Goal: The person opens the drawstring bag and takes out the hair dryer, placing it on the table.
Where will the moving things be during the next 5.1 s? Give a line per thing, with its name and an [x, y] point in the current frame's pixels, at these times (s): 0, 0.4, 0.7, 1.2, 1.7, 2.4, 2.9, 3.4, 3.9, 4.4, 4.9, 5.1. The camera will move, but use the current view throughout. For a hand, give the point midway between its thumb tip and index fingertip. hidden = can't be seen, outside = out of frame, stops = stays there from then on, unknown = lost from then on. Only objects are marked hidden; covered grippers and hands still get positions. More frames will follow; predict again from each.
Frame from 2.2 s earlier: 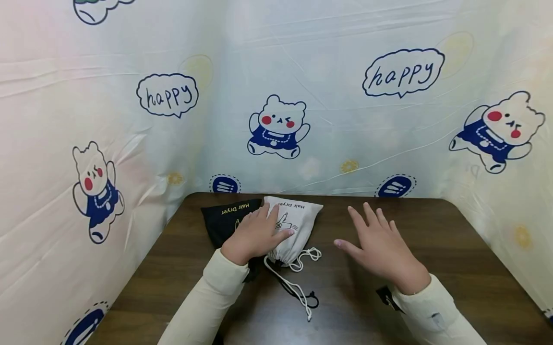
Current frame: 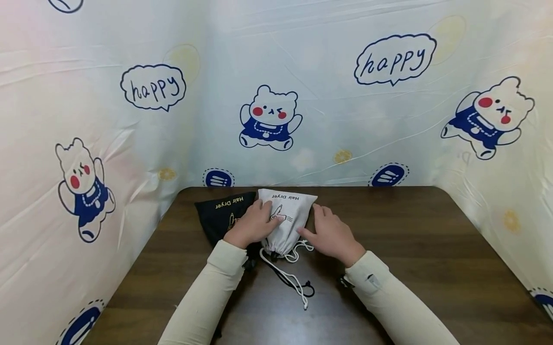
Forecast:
white drawstring hair dryer bag: [283, 219] [283, 219] [283, 220] [283, 220] [283, 221] [284, 222] [284, 224] [286, 225] [289, 228] [292, 231] [295, 235] [296, 237]
left hand: [268, 211] [269, 211] [269, 212] [268, 213] [268, 216] [271, 221] [273, 224] [274, 226] [276, 231] [279, 236] [282, 240] [283, 242]
right hand: [299, 217] [294, 219] [290, 221] [285, 225] [286, 228] [289, 226] [290, 229] [292, 232] [295, 234] [299, 238] [304, 242] [305, 244]

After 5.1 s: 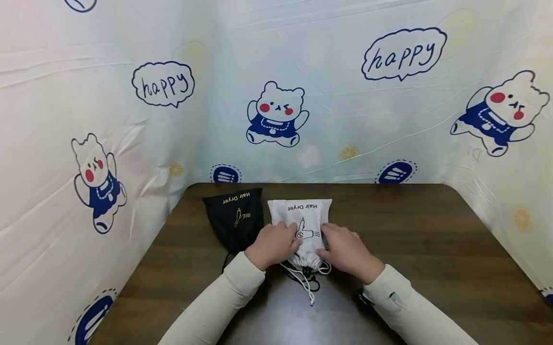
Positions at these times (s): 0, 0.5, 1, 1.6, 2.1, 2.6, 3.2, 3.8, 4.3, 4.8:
white drawstring hair dryer bag: [302, 232] [305, 235] [307, 239] [310, 242] [311, 244] [311, 244] [312, 244] [312, 246] [314, 250] [317, 252]
left hand: [288, 237] [292, 238] [295, 241] [299, 244] [301, 245] [301, 246] [299, 251] [301, 251] [305, 251] [293, 255]
right hand: [310, 239] [313, 244] [317, 248] [321, 252] [322, 255] [322, 257] [323, 258] [324, 261] [327, 264] [331, 267]

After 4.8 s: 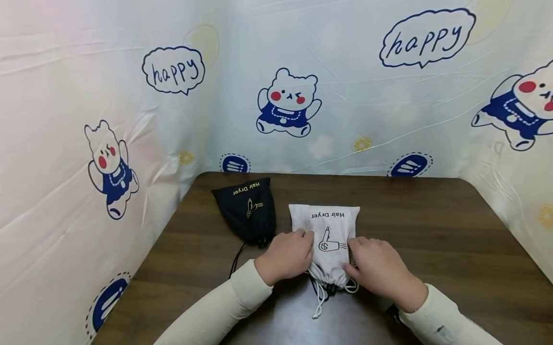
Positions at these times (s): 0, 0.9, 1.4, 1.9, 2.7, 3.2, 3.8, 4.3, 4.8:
white drawstring hair dryer bag: [327, 243] [327, 242] [326, 242] [327, 240] [326, 234] [326, 233] [327, 231] stops
left hand: [302, 246] [282, 281] [308, 279] [309, 275] [310, 269] [311, 269] [310, 265] [313, 260] [313, 259]
right hand: [341, 259] [334, 282] [334, 281] [334, 278] [334, 270] [334, 268] [334, 265] [332, 261] [332, 260]

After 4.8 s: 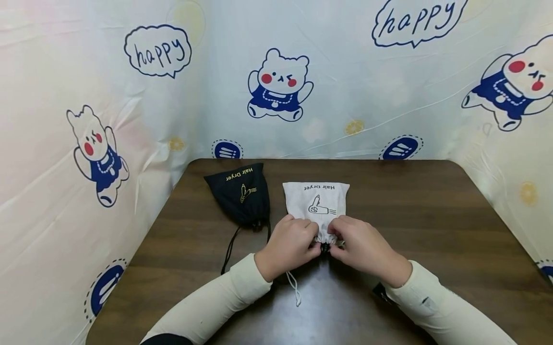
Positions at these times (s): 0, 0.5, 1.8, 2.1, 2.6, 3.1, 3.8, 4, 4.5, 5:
left hand: [306, 241] [304, 240] [300, 234] [299, 233] [298, 233] [297, 233] [297, 231] stops
right hand: [324, 241] [324, 240] [327, 233] [327, 232] [328, 232] [329, 231] [330, 230] [330, 230] stops

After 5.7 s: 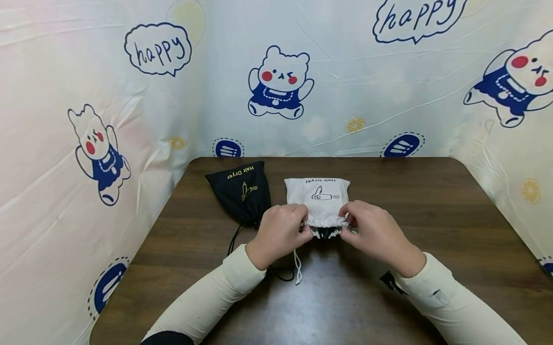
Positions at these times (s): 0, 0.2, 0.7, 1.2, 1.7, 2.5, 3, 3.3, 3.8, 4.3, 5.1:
right hand: [336, 224] [335, 223] [336, 223] [337, 222] [339, 222] [340, 220] [341, 220] [343, 218] stops

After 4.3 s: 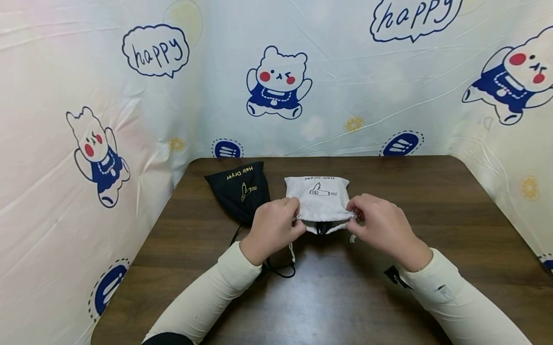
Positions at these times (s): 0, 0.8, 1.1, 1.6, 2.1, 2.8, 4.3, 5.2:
white drawstring hair dryer bag: [321, 198] [320, 199] [320, 199] [320, 199] [320, 200] [320, 203] [319, 210] [320, 211]
left hand: [285, 220] [285, 220] [285, 220] [284, 221] [282, 221] [284, 227] [290, 242] [296, 238]
right hand: [344, 217] [346, 217] [346, 218] [347, 219] [349, 217] [347, 221] [347, 234] [343, 235]

